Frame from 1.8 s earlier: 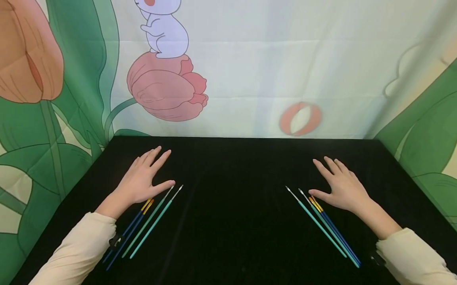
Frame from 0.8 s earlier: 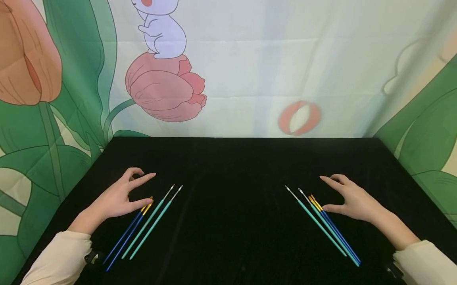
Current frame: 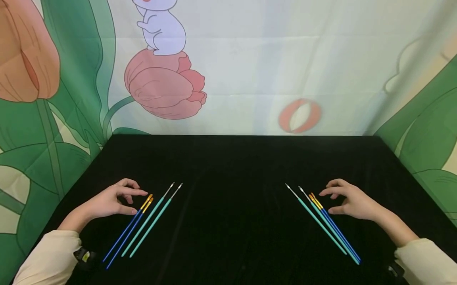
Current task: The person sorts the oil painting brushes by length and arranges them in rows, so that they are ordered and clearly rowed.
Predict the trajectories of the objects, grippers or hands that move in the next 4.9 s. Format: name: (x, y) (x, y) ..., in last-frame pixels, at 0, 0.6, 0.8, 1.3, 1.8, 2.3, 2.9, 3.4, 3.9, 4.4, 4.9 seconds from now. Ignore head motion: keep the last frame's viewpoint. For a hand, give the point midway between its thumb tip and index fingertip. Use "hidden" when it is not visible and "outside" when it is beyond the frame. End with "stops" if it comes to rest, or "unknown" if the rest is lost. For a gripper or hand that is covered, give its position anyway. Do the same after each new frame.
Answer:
blue paintbrush with flat orange tip: (126, 229) (126, 229) (126, 229) (126, 228) (126, 227) (125, 222) (127, 209) (137, 196) (145, 187) (152, 182) (159, 177)
blue paintbrush with narrow orange tip: (336, 227) (336, 227) (336, 227) (340, 226) (341, 225) (343, 221) (338, 213) (330, 201) (326, 192) (322, 188) (317, 182)
left hand: (149, 199) (144, 210) (145, 210) (144, 209) (147, 210) (144, 206) (145, 194) (151, 181) (157, 174) (164, 171) (170, 166)
right hand: (317, 199) (317, 205) (318, 206) (319, 207) (320, 207) (322, 203) (320, 195) (315, 187) (313, 181) (311, 175) (307, 170)

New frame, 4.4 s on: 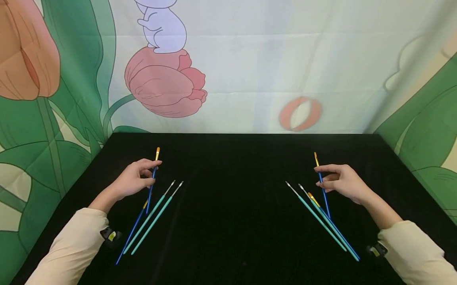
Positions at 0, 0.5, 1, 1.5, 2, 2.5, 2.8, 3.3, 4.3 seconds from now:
blue paintbrush with flat orange tip: (153, 180) (160, 175) (166, 169) (171, 163) (179, 160) (185, 154) (187, 153) (194, 151) (203, 151)
blue paintbrush with narrow orange tip: (322, 186) (318, 180) (313, 174) (308, 168) (304, 166) (300, 163) (298, 163) stops
left hand: (164, 169) (171, 164) (177, 158) (181, 155) (188, 152) (193, 146) (195, 145) (200, 144) (208, 143)
right hand: (311, 173) (307, 168) (303, 164) (298, 159) (295, 156) (291, 154) (289, 154) stops

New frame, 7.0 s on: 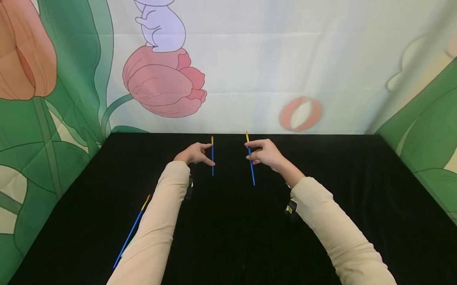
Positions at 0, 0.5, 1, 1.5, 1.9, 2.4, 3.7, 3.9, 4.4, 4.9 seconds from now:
blue paintbrush with narrow orange tip: (251, 158) (244, 157) (240, 156) (238, 154) (235, 154) (230, 153) (220, 157) stops
right hand: (245, 150) (240, 149) (237, 147) (236, 146) (234, 145) (229, 146) (221, 150) (222, 150) (224, 149) (229, 148)

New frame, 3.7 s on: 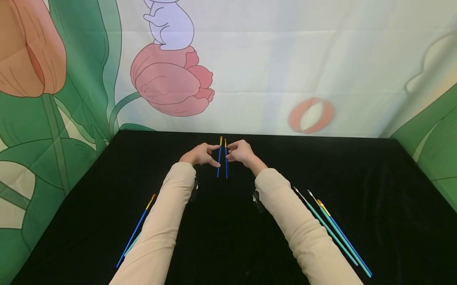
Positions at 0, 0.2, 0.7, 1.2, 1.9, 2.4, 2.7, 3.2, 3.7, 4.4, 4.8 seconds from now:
left hand: (221, 154) (221, 154) (219, 153) (217, 151) (212, 149) (209, 153) (208, 153) (201, 161) (192, 165) (177, 175) (171, 180)
right hand: (228, 151) (229, 151) (230, 149) (235, 148) (247, 151) (257, 153) (260, 155) (270, 160) (278, 168) (299, 177) (310, 183)

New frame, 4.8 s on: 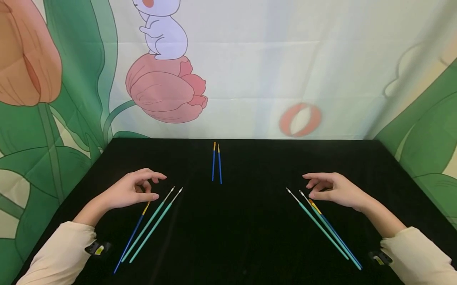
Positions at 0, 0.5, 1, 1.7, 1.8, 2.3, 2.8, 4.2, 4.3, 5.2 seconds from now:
blue paintbrush with pointed orange tip: (132, 237) (132, 237) (132, 237) (132, 236) (132, 235) (132, 234) (133, 233) (134, 212) (135, 211) (146, 200)
blue paintbrush with wide orange tip: (335, 234) (335, 234) (335, 234) (336, 234) (336, 234) (338, 232) (341, 231) (338, 219) (336, 216) (330, 203)
left hand: (167, 184) (157, 194) (149, 210) (149, 219) (149, 219) (148, 218) (148, 216) (148, 200) (148, 200) (158, 190)
right hand: (300, 182) (310, 193) (318, 204) (317, 213) (318, 213) (319, 213) (320, 214) (320, 199) (319, 198) (316, 187)

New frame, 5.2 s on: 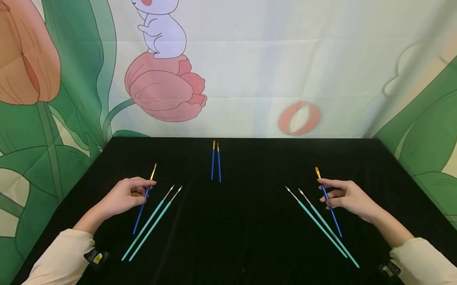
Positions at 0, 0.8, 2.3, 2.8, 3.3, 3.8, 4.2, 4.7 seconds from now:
blue paintbrush with pointed orange tip: (145, 199) (155, 187) (176, 169) (181, 165) (185, 162) (187, 159) (191, 156) (196, 154)
blue paintbrush with wide orange tip: (328, 202) (325, 199) (323, 197) (322, 196) (319, 194) (318, 193) stops
left hand: (158, 189) (166, 177) (184, 161) (190, 156) (192, 154) (194, 152) (197, 149) (201, 148)
right hand: (315, 186) (312, 183) (311, 182) (310, 181) (306, 181) (305, 179) stops

